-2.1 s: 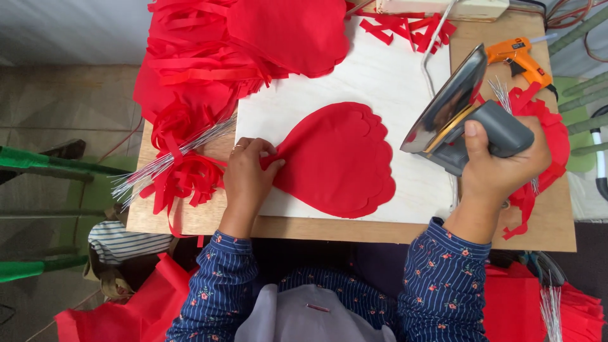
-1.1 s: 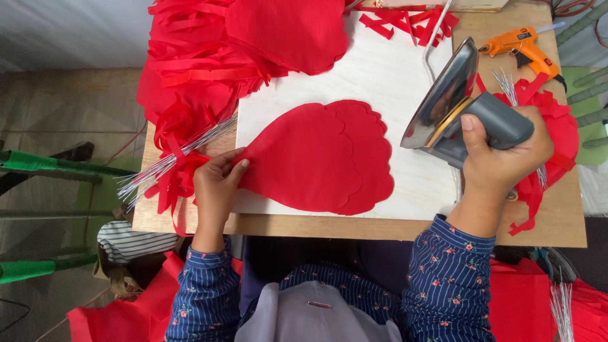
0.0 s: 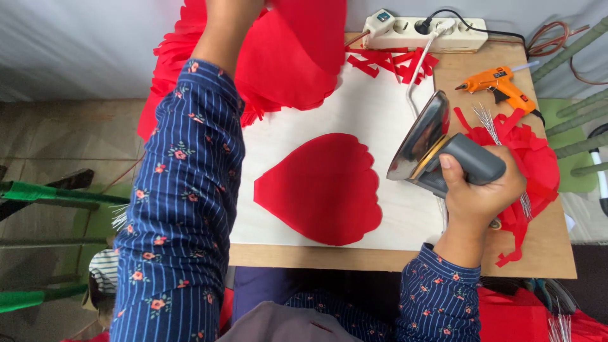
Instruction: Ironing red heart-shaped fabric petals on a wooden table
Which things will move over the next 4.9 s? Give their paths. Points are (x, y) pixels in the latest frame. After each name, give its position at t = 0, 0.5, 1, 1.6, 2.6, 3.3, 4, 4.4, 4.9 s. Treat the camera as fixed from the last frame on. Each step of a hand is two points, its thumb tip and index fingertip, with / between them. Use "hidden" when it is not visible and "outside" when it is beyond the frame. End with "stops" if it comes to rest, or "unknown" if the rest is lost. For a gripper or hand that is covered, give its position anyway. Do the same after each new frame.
grey electric iron: (437, 152) (429, 149) (379, 141) (307, 190) (344, 178) (339, 210) (347, 195) (358, 216) (422, 164)
right hand: (445, 153)/(468, 156) (433, 152)/(458, 152) (383, 141)/(407, 143) (288, 189)/(298, 167) (333, 183)/(352, 163) (328, 230)/(328, 205) (338, 211)/(351, 186) (347, 245)/(351, 219) (423, 166)/(454, 157)

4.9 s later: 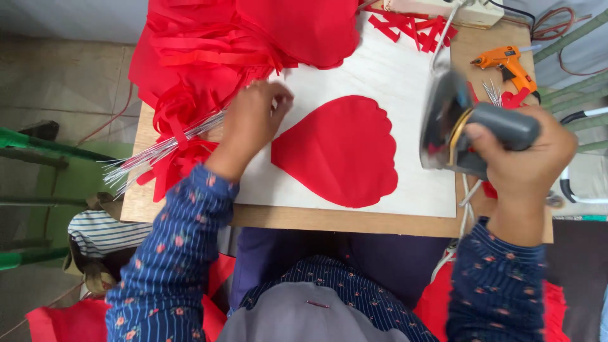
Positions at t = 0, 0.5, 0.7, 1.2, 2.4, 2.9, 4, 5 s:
grey electric iron: (464, 128) (472, 128) (477, 138) (480, 141) stops
red scalloped fabric petal: (337, 152) (337, 152) (340, 155) (344, 153) hidden (302, 19) (289, 11) (290, 1)
left hand: (289, 107)/(290, 104) (293, 161)/(285, 138) (293, 160)/(283, 135) (293, 141)/(286, 145) unknown
right hand: (467, 130)/(497, 122) (493, 131)/(498, 148) (501, 143)/(498, 158) (502, 147)/(495, 162) (504, 154)/(498, 164) (502, 151)/(498, 167) (500, 151)/(500, 168) (501, 150)/(494, 163)

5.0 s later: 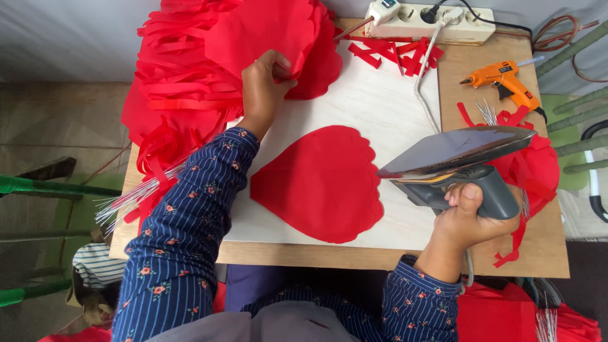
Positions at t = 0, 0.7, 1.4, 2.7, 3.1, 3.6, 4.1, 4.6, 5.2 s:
grey electric iron: (457, 172) (448, 158) (330, 178) (347, 135) (332, 147) (321, 137) (310, 144) (306, 145) (332, 128)
red scalloped fabric petal: (263, 36) (266, 54) stops
left hand: (293, 84)/(288, 69) (263, 190)/(271, 173) (281, 238)/(268, 199) (314, 271)/(310, 223) (313, 269)/(310, 222) (312, 267)/(310, 223) (313, 267)/(311, 222) (314, 267)/(311, 222) (312, 268)/(307, 219)
right hand: (477, 182)/(477, 193) (466, 164)/(473, 175) (314, 177)/(334, 161) (337, 138)/(353, 117) (327, 156)/(339, 127) (310, 147)/(323, 121) (299, 154)/(312, 130) (297, 154)/(310, 134) (322, 129)/(342, 107)

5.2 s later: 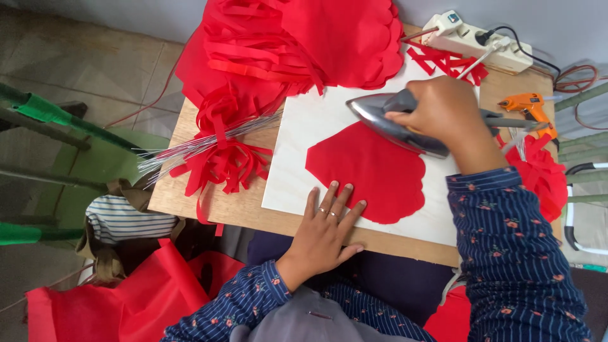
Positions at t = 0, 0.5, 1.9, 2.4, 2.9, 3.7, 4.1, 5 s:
grey electric iron: (401, 120) (418, 149) (515, 160) (517, 162) (515, 162) (502, 163) (501, 162) (481, 144)
red scalloped fabric petal: (369, 169) (369, 169) (374, 164) (382, 166) (407, 264) (348, 97) (386, 2) (348, 46)
left hand: (362, 246)/(364, 201) (342, 200)/(334, 165) (323, 161)/(312, 139) (322, 166)/(316, 169) (375, 311)/(369, 311) (363, 21)/(360, 11) outside (323, 131)/(326, 126)
right hand: (393, 119)/(413, 102) (405, 138)/(437, 131) (539, 166)/(545, 164) (539, 169)/(528, 185) (539, 170)/(529, 183) (530, 170)/(533, 178) (528, 171)/(525, 184) (485, 148)/(506, 149)

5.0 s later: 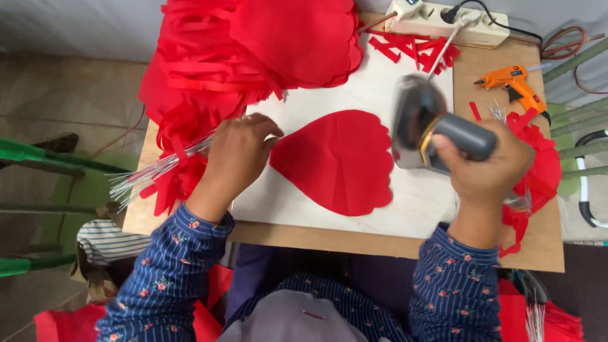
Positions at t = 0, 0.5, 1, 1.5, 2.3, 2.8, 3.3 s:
grey electric iron: (434, 131) (367, 182) (393, 199) (381, 156) (388, 124) (344, 140) (370, 118)
left hand: (275, 137)/(278, 131) (291, 172)/(295, 160) (296, 180)/(294, 159) (325, 239)/(321, 197) (327, 228)/(316, 188) (325, 227)/(314, 182) (320, 205)/(300, 168)
right hand: (437, 136)/(462, 134) (358, 187)/(369, 170) (392, 222)/(400, 200) (375, 160)/(399, 144) (381, 119)/(416, 112) (340, 141)/(358, 123) (358, 113)/(393, 100)

